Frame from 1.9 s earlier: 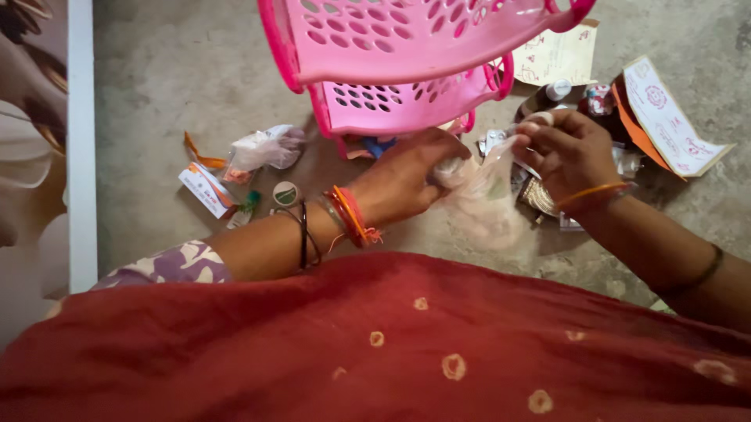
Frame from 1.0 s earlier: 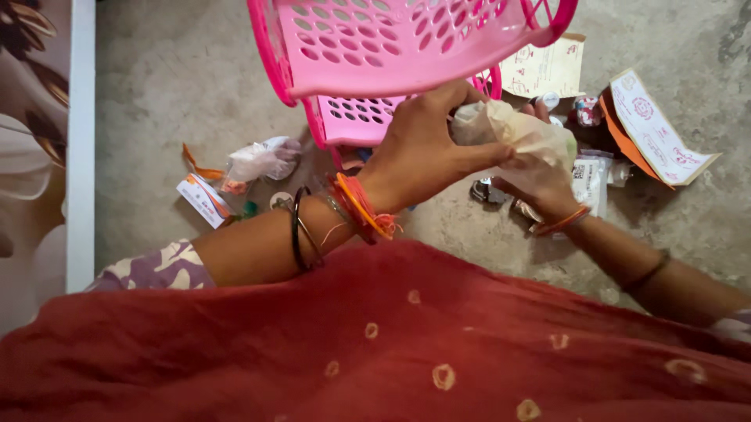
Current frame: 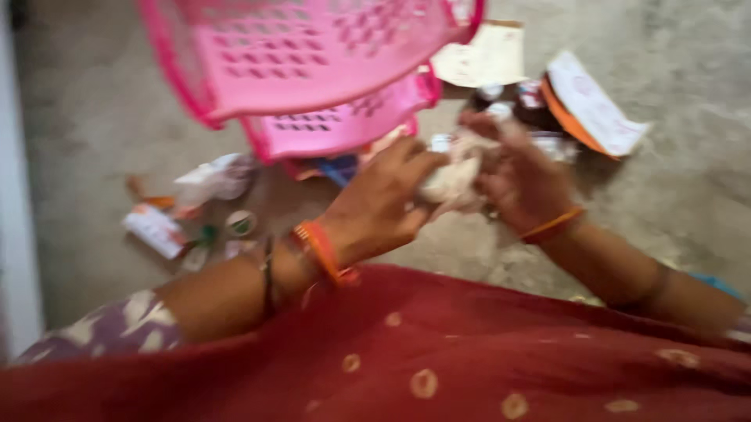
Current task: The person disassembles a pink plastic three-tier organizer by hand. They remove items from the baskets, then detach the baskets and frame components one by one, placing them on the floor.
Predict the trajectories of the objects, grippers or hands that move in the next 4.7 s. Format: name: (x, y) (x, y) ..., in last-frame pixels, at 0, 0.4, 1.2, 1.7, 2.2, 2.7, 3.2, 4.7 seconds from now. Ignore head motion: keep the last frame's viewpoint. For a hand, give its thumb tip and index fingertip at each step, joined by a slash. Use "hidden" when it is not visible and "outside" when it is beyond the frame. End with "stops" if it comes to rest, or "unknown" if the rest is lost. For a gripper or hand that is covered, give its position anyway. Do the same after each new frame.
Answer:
crumpled white plastic bag: (455, 176) (486, 143) (591, 172) (529, 179) stops
blue comb: (337, 170) (337, 170) (349, 175) (339, 185) (313, 180) (252, 182) stops
left hand: (431, 206)/(442, 159) (446, 195)/(445, 142) (355, 197)/(352, 179) (343, 203)/(326, 181) (330, 185)/(321, 171) (316, 153)/(320, 140) (323, 141)/(325, 130) (350, 209)/(343, 171)
right hand: (509, 141)/(476, 132) (435, 215)/(448, 154) (576, 181)/(617, 164) (511, 199)/(523, 170) (383, 186)/(386, 190) (408, 179)/(399, 166) (362, 136)/(358, 122) (349, 209)/(344, 178)

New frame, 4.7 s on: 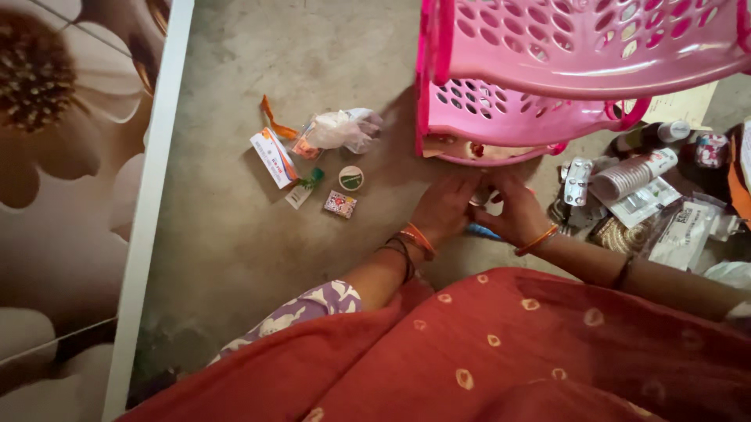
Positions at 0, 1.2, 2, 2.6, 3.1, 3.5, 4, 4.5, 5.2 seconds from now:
small bottle with red cap: (481, 197) (524, 194) stops
flat black box: hidden (455, 220) (415, 209) stops
silver blister pack: hidden hidden hidden hidden hidden hidden (569, 162) (591, 147) (591, 147)
left hand: (472, 212)/(482, 171) (420, 159)/(422, 139) (430, 164)/(435, 150) (433, 168)/(439, 156) (444, 161)/(438, 156) (463, 150)/(446, 151) (446, 152)/(442, 148) (444, 156)/(445, 137) (446, 154)/(448, 150)
right hand: (474, 213)/(481, 180) (507, 236)/(510, 213) (493, 130)/(491, 106) (566, 197)/(556, 174) (510, 135)/(508, 112) (544, 168)/(545, 160) (572, 175)/(569, 163) (459, 140)/(445, 129) (482, 142)/(462, 129)

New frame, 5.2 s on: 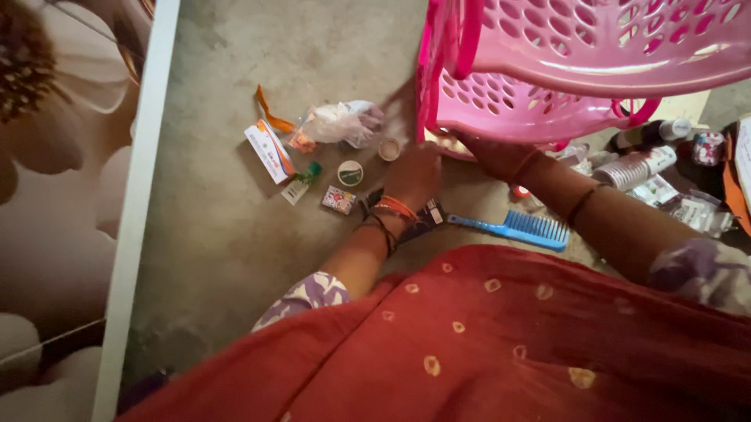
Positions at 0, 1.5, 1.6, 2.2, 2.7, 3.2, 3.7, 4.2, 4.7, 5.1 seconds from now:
red bangles: hidden hidden (474, 151) (467, 199) (473, 193) (496, 196) (484, 200) (458, 216) (469, 225) (457, 216)
small red-orange trinket: (471, 158) (471, 158) (471, 158) (471, 158) (471, 158) (471, 158) (471, 158) (467, 156) (505, 204) (497, 216)
left hand: (436, 159)/(438, 154) (478, 165)/(468, 162) (492, 189)/(485, 178) (479, 241)/(475, 232) (487, 204)/(488, 196) (501, 216)/(492, 202) (492, 214)/(484, 195) (463, 241)/(472, 231) (471, 212)/(470, 204) (454, 188)/(454, 159)
right hand: (471, 144)/(451, 131) (562, 187)/(554, 184) (552, 175)/(545, 174) (502, 127)/(497, 104) (530, 183)/(529, 170) (517, 214)/(516, 198) (499, 225)/(501, 211) (498, 178)/(471, 159) (510, 204)/(505, 195) (482, 132)/(481, 110)

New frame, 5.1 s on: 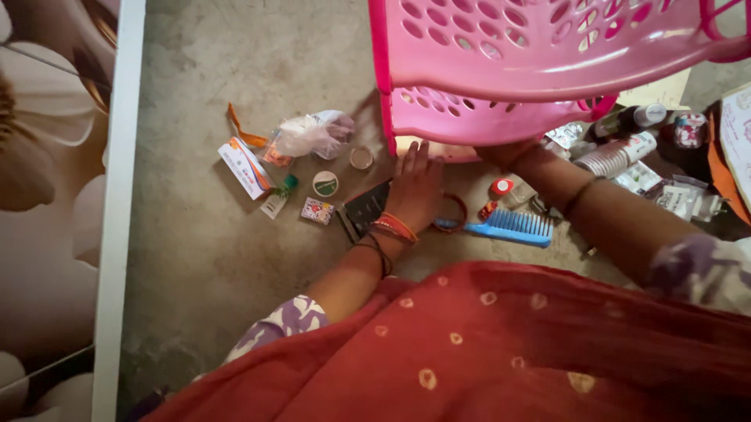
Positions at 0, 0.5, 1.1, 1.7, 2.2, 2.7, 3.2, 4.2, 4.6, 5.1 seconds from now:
pink plastic tiered organizer: (499, 105) (499, 105) (499, 105) (499, 105) (499, 105) (498, 133) (515, 79) (531, 45) (522, 57) (534, 64)
pink perforated basket tray: (540, 41) (540, 41) (540, 41) (540, 41) (540, 41) (554, 61) outside hidden hidden hidden
dark pink lattice side panel: (381, 73) (381, 73) (381, 73) (381, 73) (381, 73) (379, 69) (395, 47) (412, 16) (418, 50) (425, 39)
pink glasses case: hidden hidden (506, 195) (497, 279) (497, 272) stops
yellowed paper liner: (446, 151) (446, 151) (446, 151) (446, 151) (446, 151) (420, 152) (467, 137) (523, 125) (719, 181) outside
left hand: (439, 188)/(437, 158) (437, 184)/(429, 152) (447, 182)/(449, 151) (445, 192)/(442, 173) (410, 167)/(409, 153) (412, 166)/(401, 144) (415, 120)/(373, 95) (407, 120)/(398, 75) (401, 122)/(397, 82) (404, 122)/(400, 95)
right hand: (468, 128)/(465, 106) (471, 102)/(469, 76) (534, 182)/(516, 190) (509, 259)/(505, 252) (502, 121)/(502, 98) (537, 168)/(531, 162) (547, 148)/(545, 138) (619, 124)/(614, 111) outside outside

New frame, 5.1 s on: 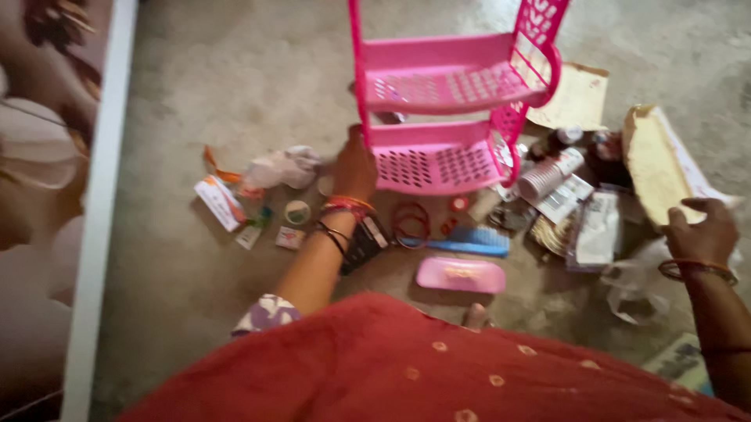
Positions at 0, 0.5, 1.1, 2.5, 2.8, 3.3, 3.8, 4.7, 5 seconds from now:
pink plastic tiered organizer: (452, 88) (450, 89) (423, 70) (437, 63) (431, 121) (440, 244) (424, 193) (408, 207) (374, 239)
pink perforated basket tray: hidden outside outside outside outside (468, 143) (464, 84) (426, 99) (437, 149)
dark pink lattice side panel: (359, 70) (335, 25) (322, 52) (332, 24) (313, 82) (321, 172) (328, 127) (285, 116) (304, 102)
yellowed paper liner: (657, 164) (678, 180) stops
left hand: (368, 148)/(362, 125) (368, 144)/(366, 132) (376, 157)/(357, 124) (366, 138)/(337, 89) (349, 50)/outside (370, 68)/(305, 12) (365, 16)/(351, 2) (307, 27)/(301, 33) (357, 77)/(305, 7)
right hand: (681, 210)/(687, 208) (557, 53)/outside (498, 68)/(549, 8) (525, 65)/(524, 62) (524, 113)/(524, 102) (646, 115)/(680, 99) (387, 84)/outside (383, 93)/outside (369, 172)/(364, 97)

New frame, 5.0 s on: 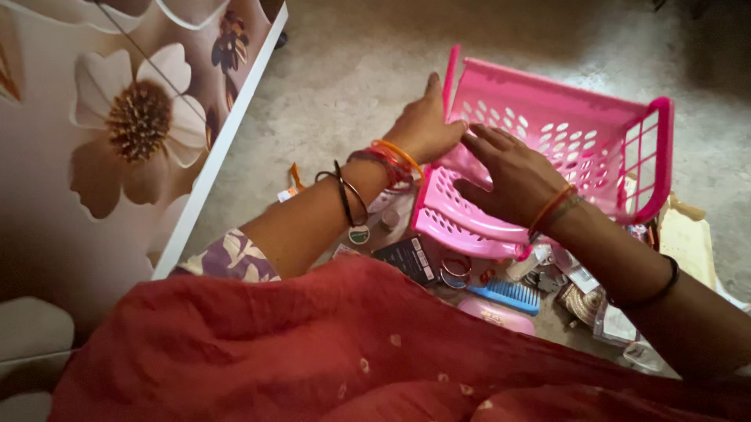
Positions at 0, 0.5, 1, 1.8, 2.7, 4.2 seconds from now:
pink plastic tiered organizer: (475, 211) (476, 210) (478, 205) (490, 179) (499, 168) (497, 194)
pink perforated basket tray: (542, 147) (542, 142) (542, 135) (563, 118) (572, 114) (526, 128)
dark pink lattice side panel: (444, 117) (448, 123) (447, 116) (422, 90) (391, 105) (421, 103)
left hand: (456, 125)/(429, 76) (446, 129)/(442, 102) (447, 125)/(441, 101) (411, 111)/(410, 83) (361, 99)/(349, 42) (455, 116)/(445, 103)
right hand: (453, 189)/(460, 137) (479, 185)/(465, 161) (477, 178)/(469, 153) (498, 169)/(499, 153) (522, 164)/(525, 150) (627, 105)/(641, 73)

